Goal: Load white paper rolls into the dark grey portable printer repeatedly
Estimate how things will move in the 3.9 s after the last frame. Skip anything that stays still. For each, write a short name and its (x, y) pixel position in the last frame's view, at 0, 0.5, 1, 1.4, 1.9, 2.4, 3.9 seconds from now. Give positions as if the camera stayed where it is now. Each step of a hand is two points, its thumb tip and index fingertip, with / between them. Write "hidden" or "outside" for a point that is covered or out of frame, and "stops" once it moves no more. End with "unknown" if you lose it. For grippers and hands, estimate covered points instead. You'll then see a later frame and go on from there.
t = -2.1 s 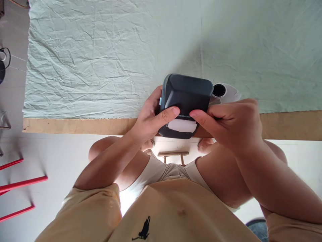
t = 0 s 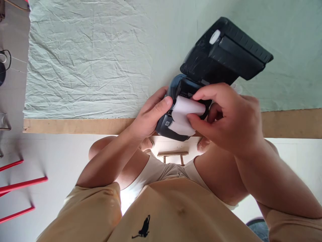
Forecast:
white paper roll with narrow core: (190, 108) (287, 70) (253, 70) stops
white paper roll with wide core: (213, 91) (213, 91) (213, 91) (215, 92) (218, 93) (218, 97) (186, 107)
left hand: (180, 96)/(178, 106) (166, 80)/(177, 98) (163, 85)/(178, 101) (165, 82)/(179, 98) (165, 85)/(177, 98) (161, 85)/(178, 100) (174, 110)/(168, 72)
right hand: (196, 113)/(190, 105) (272, 56)/(273, 56) (247, 81)/(259, 50) (205, 100)/(202, 87) (206, 99)/(202, 81) (201, 104)/(203, 95) (211, 100)/(216, 78)

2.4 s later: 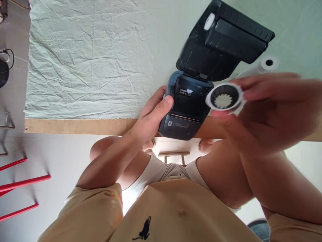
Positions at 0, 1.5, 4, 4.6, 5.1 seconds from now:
white paper roll with wide core: (225, 99) (189, 107) (191, 104) (188, 106) (195, 110)
left hand: (163, 85)/(180, 100) (177, 111)/(170, 71) (172, 101)/(181, 105) (172, 105)/(184, 104) (175, 105)/(184, 105)
right hand: (205, 105)/(208, 96) (215, 101)/(222, 78) (202, 98)/(203, 85) (194, 103)/(186, 107) (197, 115)/(191, 107)

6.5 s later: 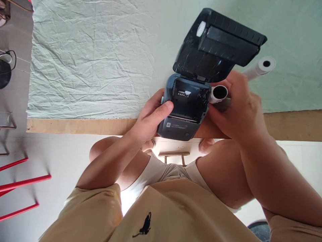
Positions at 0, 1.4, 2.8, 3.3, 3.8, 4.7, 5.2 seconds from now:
dark grey portable printer: (187, 100) (186, 102) (183, 92) (184, 96) stops
white paper roll with narrow core: (260, 69) (230, 96) (185, 114) (255, 101) (271, 118) (212, 140) (218, 140)
left hand: (169, 96)/(176, 101) (177, 91)/(180, 103) (167, 85)/(165, 101) (166, 89)/(167, 97) (169, 85)/(168, 97) (169, 88)/(169, 99) (172, 85)/(173, 95)
right hand: (204, 103)/(209, 79) (223, 98)/(227, 71) (176, 126)/(167, 128) (237, 119)/(225, 98) (277, 102)/(217, 104) (204, 149)/(202, 132) (214, 160)/(206, 134)

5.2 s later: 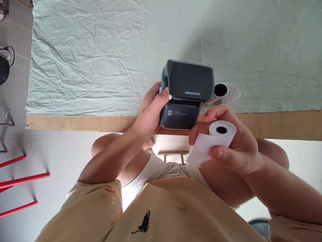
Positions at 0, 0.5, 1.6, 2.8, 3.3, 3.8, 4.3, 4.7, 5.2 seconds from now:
white paper roll with narrow core: (218, 136) (226, 127) (226, 122) (289, 74) (254, 84) (252, 82) (253, 85) (280, 90) (202, 90)
left hand: (173, 82)/(174, 93) (173, 85)/(170, 95) (168, 83)/(169, 95) (169, 86)/(168, 99) (173, 87)/(169, 98) (175, 83)/(171, 98) (176, 83)/(170, 98) (174, 84)/(171, 97) (177, 80)/(174, 95)
right hand: (214, 154)/(207, 131) (226, 139)/(211, 118) (223, 130)/(212, 113) (250, 89)/(279, 64) (230, 100)/(246, 83) (233, 96)/(243, 76) (235, 100)/(244, 83) (236, 107)/(252, 93) (198, 90)/(184, 86)

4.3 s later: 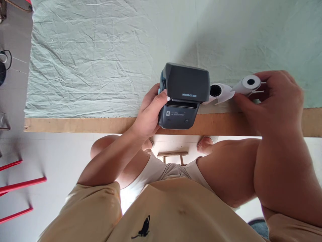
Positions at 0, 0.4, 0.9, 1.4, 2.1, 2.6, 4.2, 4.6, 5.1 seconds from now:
white paper roll with narrow core: (247, 85) (268, 90) (197, 90) (188, 87) (182, 101) (183, 119) (182, 112) (184, 103) (203, 103)
left hand: (173, 84)/(168, 99) (171, 85)/(169, 98) (174, 81)/(171, 96) (173, 86)/(175, 95) (180, 106)/(169, 69) (184, 119)/(170, 71) (170, 89)/(172, 102) (163, 80)/(177, 97) (169, 77)/(179, 99)
right hand: (230, 100)/(238, 84) (230, 106)/(244, 93) (194, 90)/(180, 87) (189, 84)/(183, 92) (195, 109)/(189, 108) (206, 97)/(220, 118) (205, 109)/(206, 129) (201, 94)/(189, 101) (208, 112)/(201, 93)

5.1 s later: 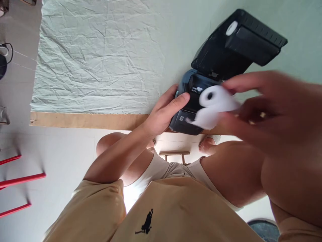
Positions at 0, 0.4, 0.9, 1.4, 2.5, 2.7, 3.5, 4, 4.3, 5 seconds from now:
dark grey portable printer: (196, 95) (199, 94) (198, 94) (199, 94) (197, 96) (198, 96) (193, 97) (193, 92) (195, 94) (194, 102)
white paper roll with narrow core: (217, 101) (287, 74) (249, 83) (256, 82) stops
white paper roll with wide core: (229, 91) (229, 91) (229, 91) (227, 94) (230, 102) (227, 103) (205, 93) (195, 103) (198, 106) (193, 119)
left hand: (189, 73)/(192, 97) (187, 74)/(189, 98) (180, 73)/(190, 95) (172, 71)/(190, 95) (177, 81)/(190, 98) (182, 80)/(192, 99) (188, 87)/(188, 95) (191, 107)/(184, 74) (193, 113)/(179, 72) (189, 87)/(187, 83)
right hand: (220, 111)/(215, 91) (251, 76)/(269, 74) (233, 92)/(244, 68) (213, 107)/(215, 84) (215, 111)/(216, 91) (216, 114)/(213, 90) (207, 101)/(198, 99) (193, 123)/(192, 118) (228, 107)/(243, 63) (193, 112)/(203, 79)

